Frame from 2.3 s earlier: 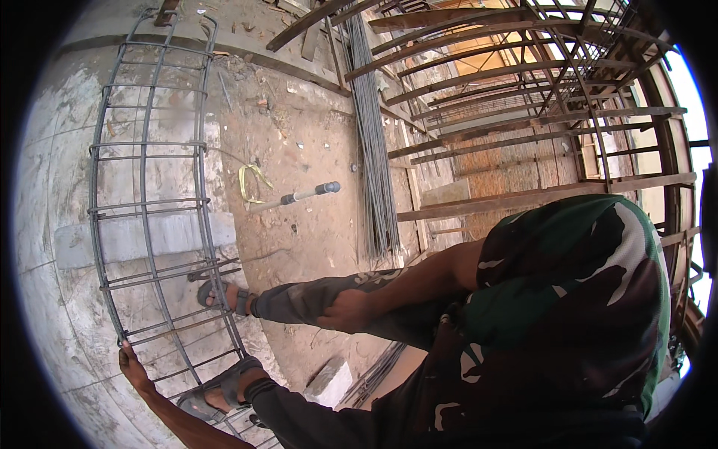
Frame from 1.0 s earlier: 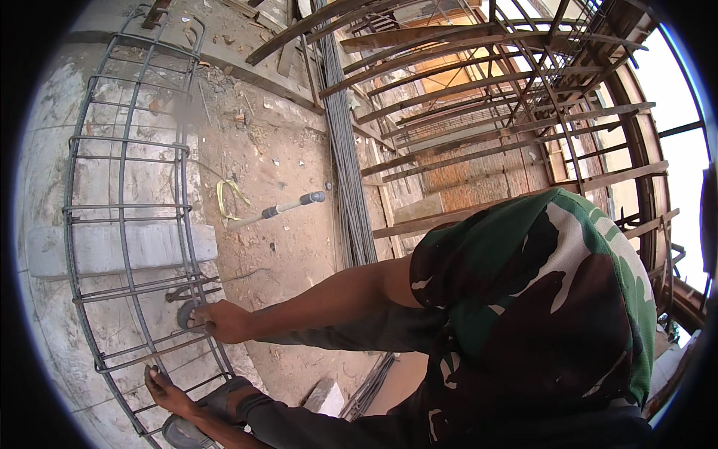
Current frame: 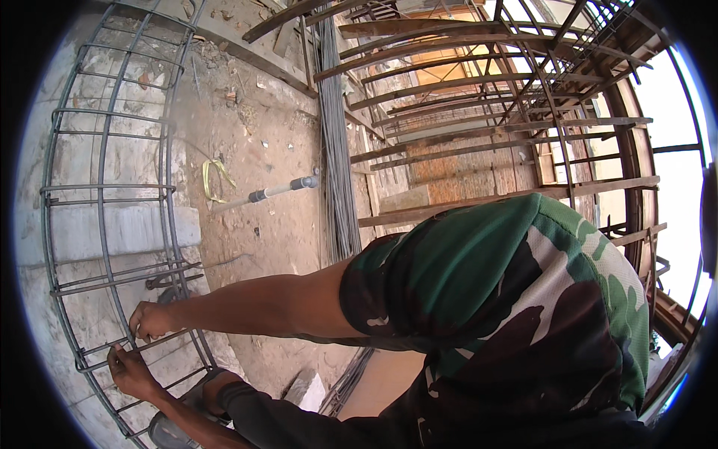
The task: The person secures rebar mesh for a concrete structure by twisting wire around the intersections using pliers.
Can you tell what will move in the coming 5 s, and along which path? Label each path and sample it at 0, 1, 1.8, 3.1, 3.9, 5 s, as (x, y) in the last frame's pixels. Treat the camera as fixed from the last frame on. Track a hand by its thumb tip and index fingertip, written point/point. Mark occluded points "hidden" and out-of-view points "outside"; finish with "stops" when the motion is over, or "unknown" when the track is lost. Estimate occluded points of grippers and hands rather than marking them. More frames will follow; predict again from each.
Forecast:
thin tie wire: (127, 341) (142, 349) (141, 352) (135, 352) (145, 344) (138, 348)
left hand: (114, 344)/(115, 346) (160, 367)/(153, 356) (149, 356)/(142, 352) (128, 355)/(130, 356) (142, 353)/(141, 350) (144, 350)/(137, 347)
right hand: (142, 339)/(140, 337) (150, 343)/(150, 341) (159, 348)/(155, 340) (160, 348)/(157, 344) (150, 354)/(147, 342) (129, 352)/(120, 338)

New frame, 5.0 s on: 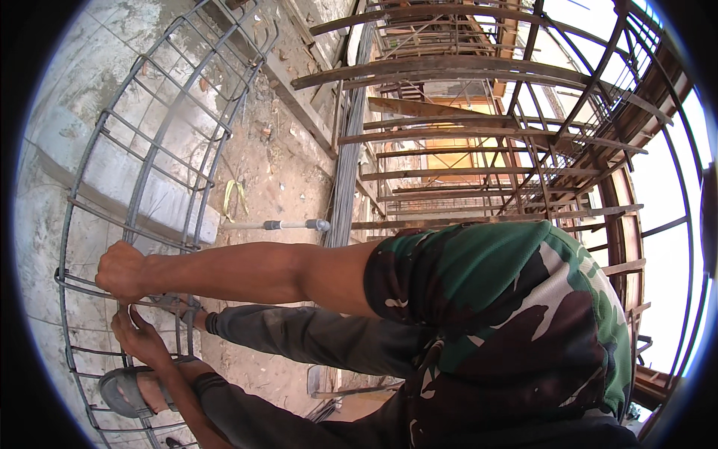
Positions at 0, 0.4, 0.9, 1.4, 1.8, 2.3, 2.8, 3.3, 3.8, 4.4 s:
metal pliers with orange handles: (172, 264) (172, 264) (172, 264) (172, 264) (173, 262) (235, 281) (159, 264) (135, 286) (148, 292) (174, 314)
thin tie wire: (123, 303) (127, 298) (135, 319) hidden hidden hidden (135, 304) (133, 304) (125, 302) hidden
left hand: (128, 309)/(122, 303) (125, 301)/(121, 300) (123, 306)/(117, 305) (133, 321)/(130, 321) (124, 305)/(119, 314) (135, 337)/(128, 326) (166, 329)/(149, 310) (170, 323)/(176, 317) (177, 319)/(169, 301) (172, 309)/(152, 288)
right hand: (114, 301)/(110, 285) (156, 304)/(150, 293) (168, 346)/(171, 344) (195, 284)/(194, 270) (181, 275)/(182, 261) (247, 302)/(249, 302) (211, 267)/(183, 259) (161, 266)/(155, 258) (162, 290)/(168, 289) (209, 313)/(201, 304)

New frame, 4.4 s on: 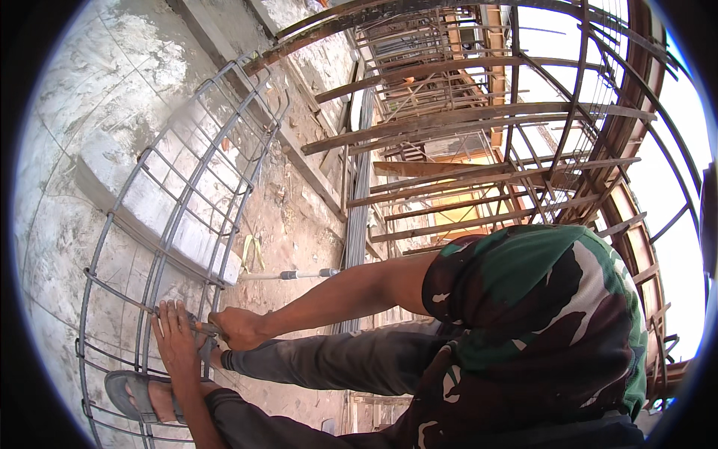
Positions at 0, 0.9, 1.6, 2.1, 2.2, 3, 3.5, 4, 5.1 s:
metal pliers with orange handles: (200, 327) (201, 302) (198, 302) (201, 278) (201, 273) (199, 294) (189, 276) (191, 271) (195, 273)
left hand: (194, 331)/(178, 307) (198, 308)/(194, 305) (198, 305)/(189, 298) (191, 289)/(186, 288) (191, 287)/(187, 285) (194, 301)/(187, 292) (187, 291)/(181, 280) (184, 288)/(180, 281) (193, 285)/(187, 277)
right hand: (230, 338)/(223, 330) (231, 303)/(235, 298) (202, 315)/(230, 332) (244, 306)/(259, 294) (231, 329)/(227, 300) (215, 321)/(225, 314) (214, 275)/(203, 253) (204, 267)/(205, 256) (213, 270)/(214, 262)

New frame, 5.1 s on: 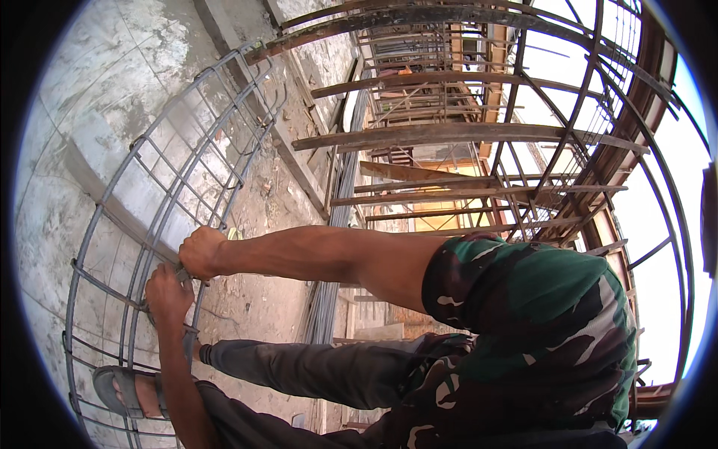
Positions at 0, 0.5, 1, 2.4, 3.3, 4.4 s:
metal pliers with orange handles: (183, 273) (189, 283) (193, 293) (169, 314) (162, 314) (186, 237)
left hand: (178, 281)/(172, 273) (178, 290)/(175, 281) (166, 302)/(152, 274) (74, 343)/(84, 347) (84, 346)/(91, 345) (91, 328)/(100, 328)
right hand: (199, 268)/(200, 260) (211, 294)/(216, 287) (204, 303)/(214, 313) (188, 333)/(185, 325) (179, 337)/(181, 335) (132, 349)/(129, 338)

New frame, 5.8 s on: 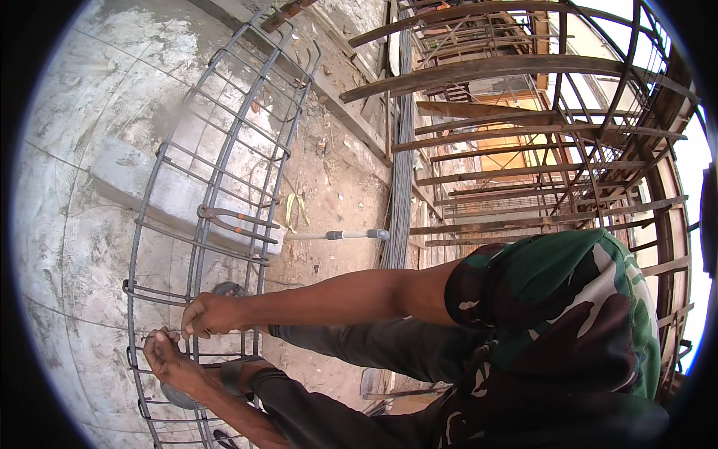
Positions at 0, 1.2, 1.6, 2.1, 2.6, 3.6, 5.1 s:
thin tie wire: (177, 332) (185, 334) (179, 317) (118, 272) (127, 284) (131, 293) (125, 294)
left hand: (155, 334)/(158, 331) (156, 341)/(157, 343) (147, 319)/(149, 315) (106, 306)/(105, 301) (110, 285)/(115, 282) (139, 314)/(133, 302) (107, 307)/(107, 305)
right hand: (192, 330)/(193, 337) (205, 329)/(202, 328) (206, 317)/(194, 317) (161, 282)/(154, 283) (147, 284)/(145, 284) (142, 302)/(149, 297) (138, 300)/(141, 295)

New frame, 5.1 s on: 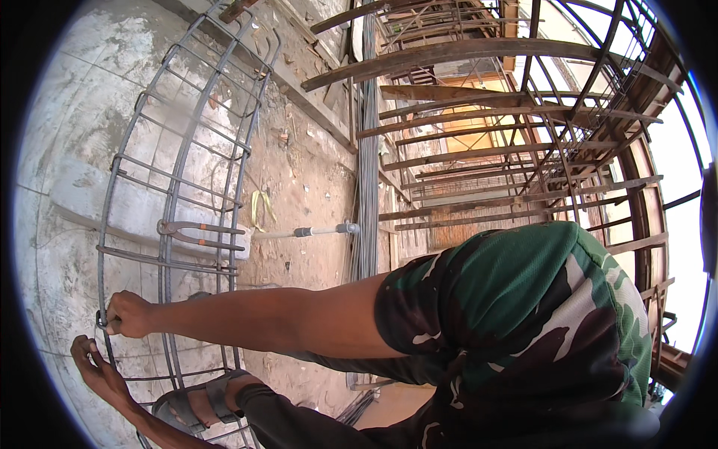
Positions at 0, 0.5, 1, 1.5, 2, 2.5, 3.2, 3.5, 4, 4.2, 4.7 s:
left hand: (87, 345)/(87, 342) (119, 347)/(117, 340) (122, 334)/(119, 327) (121, 335)/(124, 334) (97, 320)/(110, 331) (94, 326)/(94, 332) (95, 329)/(91, 344) (100, 334)/(94, 334) (106, 339)/(92, 328) (114, 337)/(97, 327) (109, 335)/(105, 333)

